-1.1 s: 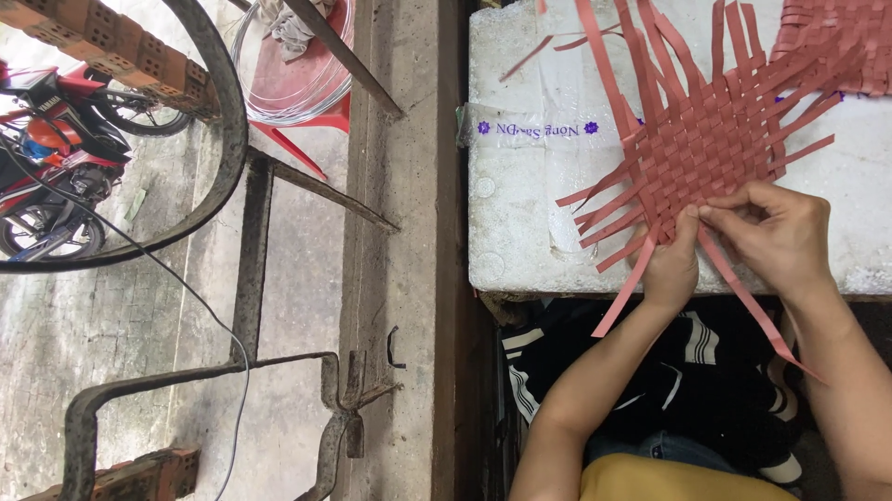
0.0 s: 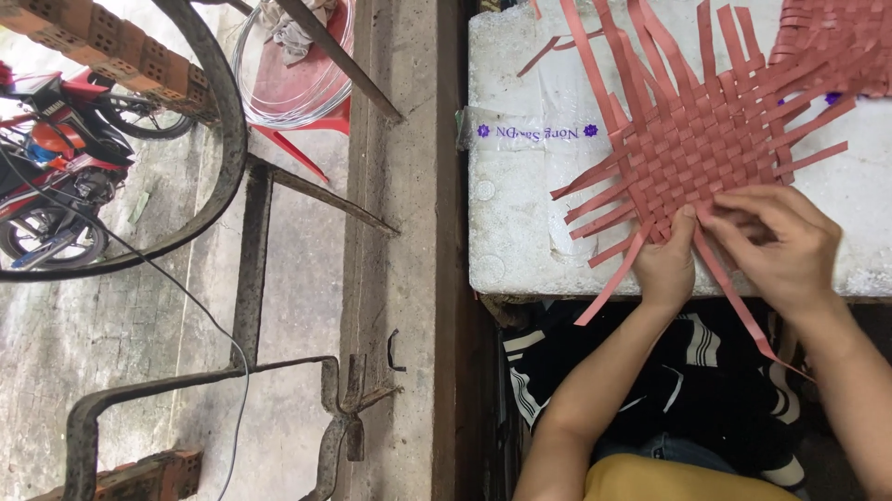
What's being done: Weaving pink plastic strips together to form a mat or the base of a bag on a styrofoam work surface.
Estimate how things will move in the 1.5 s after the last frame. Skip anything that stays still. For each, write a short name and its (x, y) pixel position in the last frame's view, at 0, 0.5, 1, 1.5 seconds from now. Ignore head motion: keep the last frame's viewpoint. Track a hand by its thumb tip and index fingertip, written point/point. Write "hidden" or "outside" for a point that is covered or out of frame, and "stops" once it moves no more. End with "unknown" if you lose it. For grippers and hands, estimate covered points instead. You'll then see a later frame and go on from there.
left hand: (686, 206)/(677, 193) (685, 205)/(681, 195) (683, 207)/(676, 196) (687, 206)/(691, 207)
right hand: (706, 212)/(721, 195) (697, 217)/(700, 205) (703, 228)/(703, 194) (693, 209)/(704, 175)

